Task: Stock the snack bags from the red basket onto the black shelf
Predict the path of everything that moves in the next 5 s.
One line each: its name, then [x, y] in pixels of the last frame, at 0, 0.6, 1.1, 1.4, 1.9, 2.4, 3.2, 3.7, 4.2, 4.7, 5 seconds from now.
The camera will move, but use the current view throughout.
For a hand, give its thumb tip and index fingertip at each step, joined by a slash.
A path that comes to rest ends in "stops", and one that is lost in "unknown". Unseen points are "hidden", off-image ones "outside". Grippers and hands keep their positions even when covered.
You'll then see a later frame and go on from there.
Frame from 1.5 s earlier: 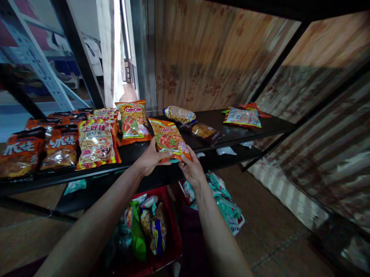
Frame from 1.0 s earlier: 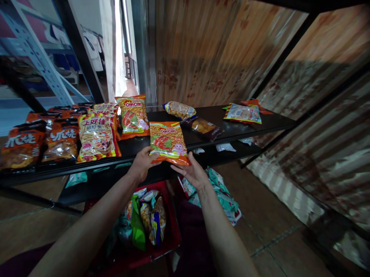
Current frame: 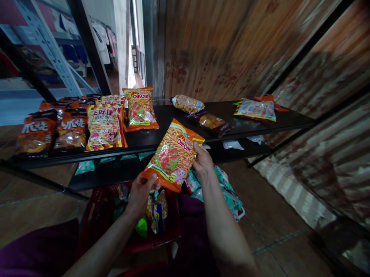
orange Mimi snack bag: [173, 155] [175, 158] [169, 139] [167, 129] [163, 131] [168, 133] [162, 131] [159, 137] [169, 133] [171, 131] [172, 132]
left hand: [157, 175]/[155, 175] [158, 167]/[164, 158] unknown
right hand: [192, 143]/[193, 145] [190, 143]/[193, 145] [204, 142]/[187, 142] [183, 155]/[185, 148] [185, 153]/[183, 151] [184, 156]/[182, 153] [167, 176]/[171, 160] [187, 153]/[183, 148] [189, 154]/[186, 152] [178, 158]/[179, 154] [176, 160]/[178, 154]

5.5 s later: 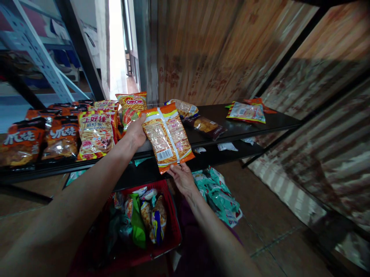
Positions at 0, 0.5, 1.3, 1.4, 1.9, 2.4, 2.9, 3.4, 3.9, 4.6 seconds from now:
orange Mimi snack bag: [167, 137] [174, 134] [167, 149] [168, 152] [169, 165] [162, 161] [163, 143] [171, 138] [168, 136] [179, 127]
left hand: [146, 113]/[151, 112] [163, 141]/[163, 140] [158, 154]/[159, 152] [159, 157]/[160, 155] [158, 168]/[159, 166] [152, 165]/[152, 163] [152, 149]/[152, 148] [160, 159]/[158, 154] [155, 156]/[153, 152] [188, 167]/[170, 136]
right hand: [172, 165]/[175, 161] [175, 164]/[179, 160] [201, 154]/[188, 148] [199, 154]/[187, 148] [188, 154]/[185, 152] [184, 158]/[178, 152] [180, 163]/[175, 159] [185, 159]/[182, 156] [176, 165]/[179, 151] [175, 170]/[179, 156]

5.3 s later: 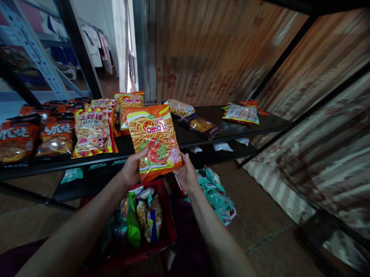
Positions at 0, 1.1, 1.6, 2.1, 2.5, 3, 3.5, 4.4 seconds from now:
orange Mimi snack bag: [154, 142] [162, 144] [179, 137] [152, 122] [137, 116] stops
left hand: [151, 150]/[160, 147] [156, 146]/[156, 146] [168, 153]/[165, 151] [142, 142]/[130, 130] [135, 142]/[130, 129] [139, 143]/[131, 128] [143, 141]/[133, 126] [141, 139]/[139, 124]
right hand: [186, 155]/[177, 150] [180, 158]/[177, 153] [190, 151]/[188, 149] [162, 136]/[165, 129] [149, 127]/[151, 122] [145, 127]/[147, 122] [145, 128]/[148, 123] [145, 122]/[148, 121]

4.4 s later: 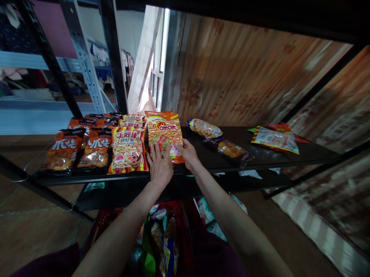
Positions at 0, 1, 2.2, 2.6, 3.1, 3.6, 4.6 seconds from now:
left hand: [169, 160]/[168, 145] [166, 164]/[175, 149] [166, 163]/[171, 148] [165, 162]/[169, 150] [150, 121]/[153, 114] [149, 118]/[148, 116] [169, 154]/[170, 154]
right hand: [175, 144]/[176, 142] [174, 115]/[175, 120] [181, 134]/[182, 134] [178, 153]/[181, 147] [179, 153]/[179, 149] stops

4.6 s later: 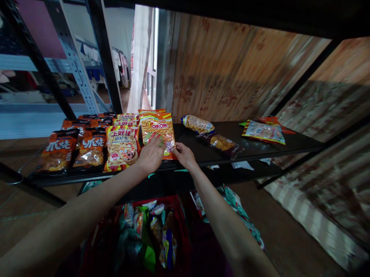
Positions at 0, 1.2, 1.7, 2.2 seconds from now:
left hand: [162, 150]/[164, 150] [150, 201]/[154, 200] [106, 251]/[106, 246] [110, 251]/[109, 248]
right hand: [172, 150]/[172, 145] [181, 166]/[179, 157] [164, 230]/[163, 221] [176, 229]/[171, 221]

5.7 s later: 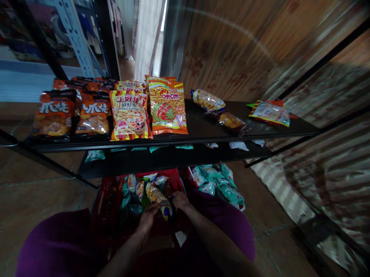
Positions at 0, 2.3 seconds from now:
left hand: [157, 207]/[158, 204] [148, 219]/[149, 212]

